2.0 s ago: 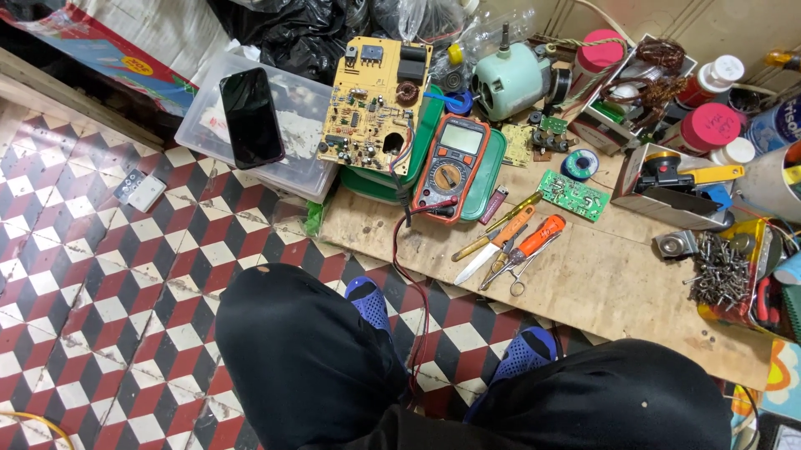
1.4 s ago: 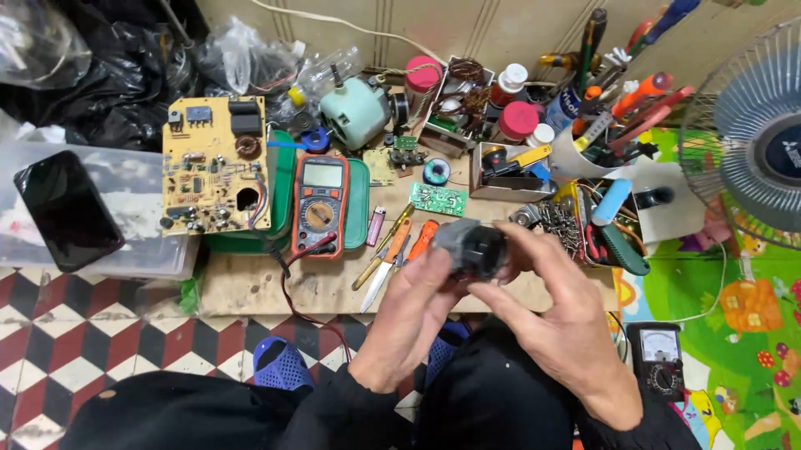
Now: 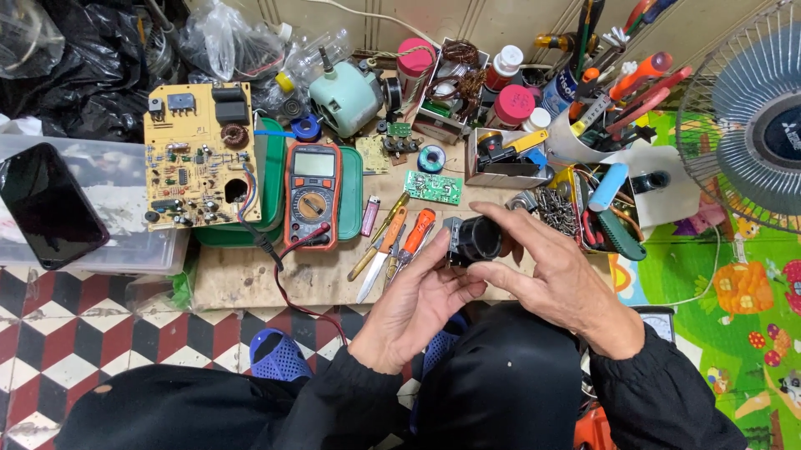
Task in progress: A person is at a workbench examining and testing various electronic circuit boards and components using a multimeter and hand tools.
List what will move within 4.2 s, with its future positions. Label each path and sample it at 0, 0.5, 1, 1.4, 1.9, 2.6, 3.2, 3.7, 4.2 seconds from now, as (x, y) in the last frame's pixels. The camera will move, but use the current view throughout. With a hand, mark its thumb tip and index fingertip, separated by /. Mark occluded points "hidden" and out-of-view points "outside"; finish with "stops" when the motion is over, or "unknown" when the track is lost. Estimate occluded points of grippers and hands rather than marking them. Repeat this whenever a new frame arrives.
black and silver round component: (472, 240) (455, 236) (453, 237) (466, 235) (477, 245) (489, 245) (492, 245) stops
left hand: (446, 236)/(465, 242) (426, 229)/(458, 247) (425, 228)/(460, 248) (469, 248)/(452, 210) (476, 275)/(463, 220) (482, 276)/(464, 212) (482, 274)/(460, 210) (479, 269)/(459, 208) (474, 266)/(458, 208)
right hand: (478, 265)/(475, 208) (494, 217)/(469, 208) (495, 210)/(470, 212) (494, 220)/(475, 211) (479, 270)/(472, 212) (493, 275)/(486, 217) (495, 276)/(493, 217) (492, 272)/(491, 215) (488, 270)/(487, 215)

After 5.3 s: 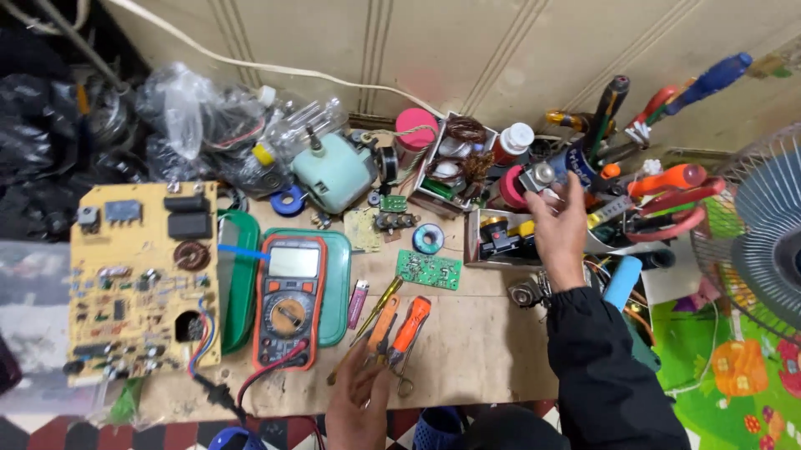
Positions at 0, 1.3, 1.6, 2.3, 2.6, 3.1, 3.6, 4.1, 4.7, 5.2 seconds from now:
orange-handled screwdriver: (408, 330) (394, 341) (443, 349) (537, 395) (527, 351) (544, 339) (540, 359) (538, 357) (533, 337) (540, 338)
orange-handled knife: (383, 325) (374, 353) (422, 346) (524, 360) (517, 341) (542, 326) (548, 330) (552, 345) (552, 336) (559, 347)
small metal snips: hidden (380, 375) (408, 357) (430, 347) (469, 340) (488, 336) (507, 333) (507, 333) (519, 330) (535, 330)
thin gold-colored tool: (373, 315) hidden hidden hidden (515, 405) hidden hidden hidden hidden hidden
small square metal component: (526, 292) (526, 292) (526, 292) (526, 292) (526, 292) (524, 285) (485, 278) (479, 286) stops
left hand: (386, 374)/(360, 341) (373, 388)/(357, 357) (396, 368)/(388, 336) (414, 356)/(411, 330) (452, 350)/(451, 324) (529, 298)/(502, 270) (499, 285)/(476, 273) (474, 360)/(462, 307) (505, 359)/(493, 321) (515, 356)/(510, 324)
right hand: (530, 195)/(567, 172) (431, 348)/(418, 333) (467, 367)/(467, 350) (517, 420)/(510, 411) (513, 384)/(512, 378) (551, 368)/(557, 350) (536, 379)/(566, 353) (540, 385)/(576, 365) (533, 365)/(558, 349) (558, 394)/(578, 374)

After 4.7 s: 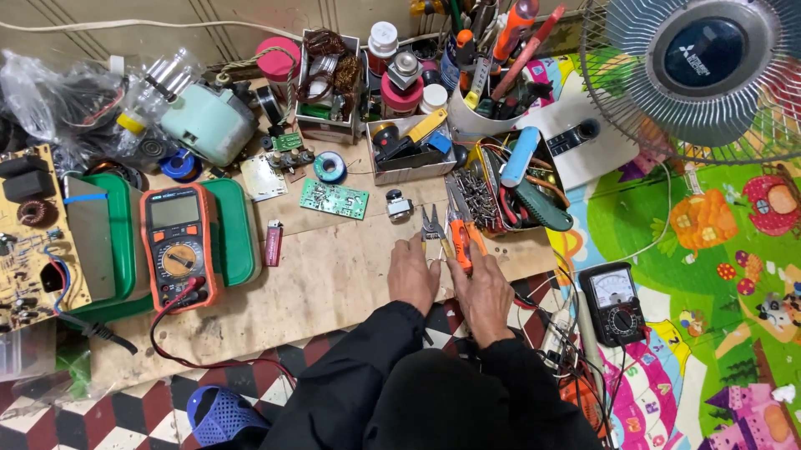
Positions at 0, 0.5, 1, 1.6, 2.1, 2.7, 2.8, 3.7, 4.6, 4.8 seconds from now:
small green and yellow circuit board: (334, 200) (334, 200) (334, 200) (334, 200) (334, 200) (319, 253) (325, 261) (307, 287) (316, 275) (315, 277)
orange-handled knife: (473, 233) (484, 242) (485, 242) (477, 241) (476, 252) stops
thin gold-colored tool: hidden hidden (489, 280) (470, 246) stops
left hand: (439, 267)/(419, 235) (442, 260)/(436, 234) (444, 282)/(438, 252) (442, 284)/(439, 255) (289, 295)/(282, 286) (273, 321)/(279, 302) (264, 307)/(272, 285) (266, 318)/(275, 296) (271, 308)/(283, 286) (271, 308)/(284, 287)
right hand: (450, 261)/(476, 241) (485, 283)/(500, 259) (492, 299)/(495, 287) (476, 265)/(484, 252) (361, 247)/(362, 227) (340, 239)/(329, 249) (351, 246)/(344, 257) (359, 276)/(352, 256) (363, 282)/(363, 252) (363, 281)/(363, 252)

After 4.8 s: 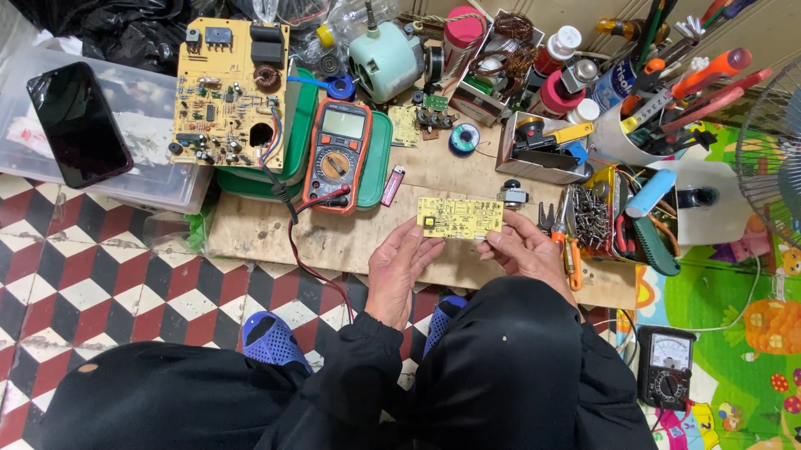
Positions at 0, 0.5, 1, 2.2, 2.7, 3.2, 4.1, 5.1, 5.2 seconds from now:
small green and yellow circuit board: (459, 217) (463, 231) (460, 238) stops
orange digital multimeter with leads: (337, 155) (337, 155) (338, 160) (446, 171) (452, 129) (517, 111) outside outside outside
left hand: (417, 228)/(423, 217) (391, 238)/(384, 223) (326, 195)/(314, 205) (460, 150)/(422, 133) (443, 119)/(406, 89) (422, 90)/(435, 81) outside outside outside
right hand: (492, 239)/(497, 215) (489, 240)/(491, 224) (381, 186)/(381, 187) (485, 201)/(477, 165) (475, 220)/(447, 187) (441, 225)/(434, 231) outside (411, 28)/(413, 22) (402, 32)/(400, 8)

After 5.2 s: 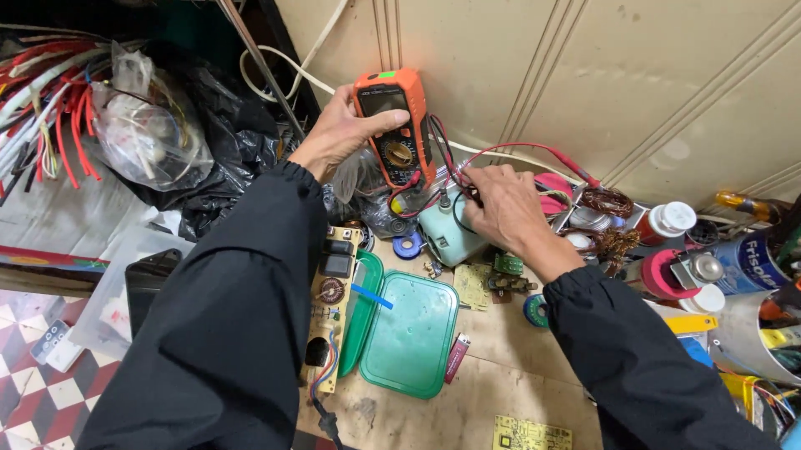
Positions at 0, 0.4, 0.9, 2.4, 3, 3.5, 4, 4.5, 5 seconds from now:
orange digital multimeter with leads: (394, 127) (374, 128) (371, 142) stops
large yellow circuit board: (330, 306) (330, 306) (330, 306) (330, 306) (330, 306) (330, 306) (287, 280) (226, 287) (224, 283)
left hand: (405, 117)/(372, 89) (384, 122)/(364, 91) (374, 132)/(327, 81) (265, 358)/(311, 346) (280, 332)/(324, 322) (256, 354)/(295, 340) (213, 349)/(240, 320) (174, 366)/(183, 349) (168, 367)/(186, 342)
right hand: (471, 208)/(470, 183) (446, 205)/(450, 195) (463, 218)/(472, 173) (355, 341)/(378, 306) (371, 312)/(393, 270) (359, 320)/(371, 302) (320, 354)/(340, 307) (450, 414)/(458, 391) (441, 369)/(457, 360)

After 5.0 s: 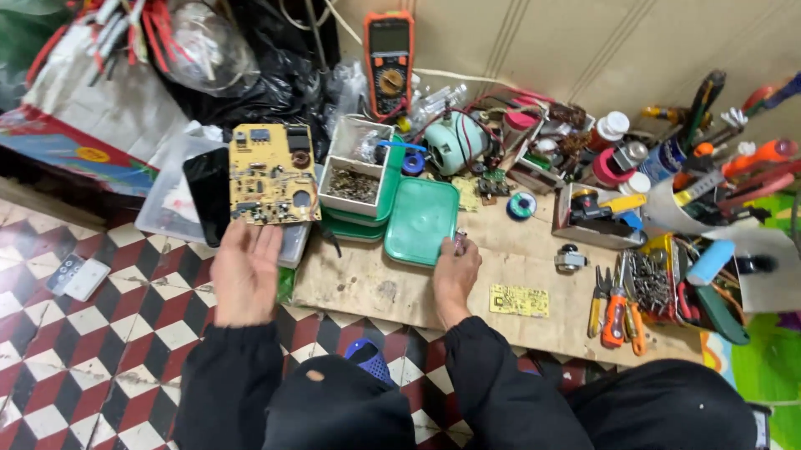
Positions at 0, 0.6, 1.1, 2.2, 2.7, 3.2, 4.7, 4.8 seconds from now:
small green and yellow circuit board: (519, 301) (519, 301) (519, 301) (519, 301) (512, 299) (574, 293) (580, 306) (580, 306)
green-lidded flat container: (421, 221) (421, 221) (451, 241) (448, 273) (444, 274) (482, 276) (502, 275) (501, 277)
pink lighter: (459, 244) (463, 254) (730, 322) hidden hidden hidden hidden hidden
left hand: (243, 222)/(246, 216) (388, 264)/(371, 259) (435, 282)/(423, 280) (406, 270)/(399, 277) (406, 277)/(400, 270) (440, 281)/(431, 273) (459, 307)/(456, 253) (452, 306)/(456, 257)
right hand: (450, 243)/(460, 242) (466, 257)/(478, 255) (739, 313)/(764, 295) (757, 314)/(760, 302) (516, 317)/(527, 291) (563, 302)/(583, 288) (455, 303)/(478, 263) (452, 304)/(477, 263)

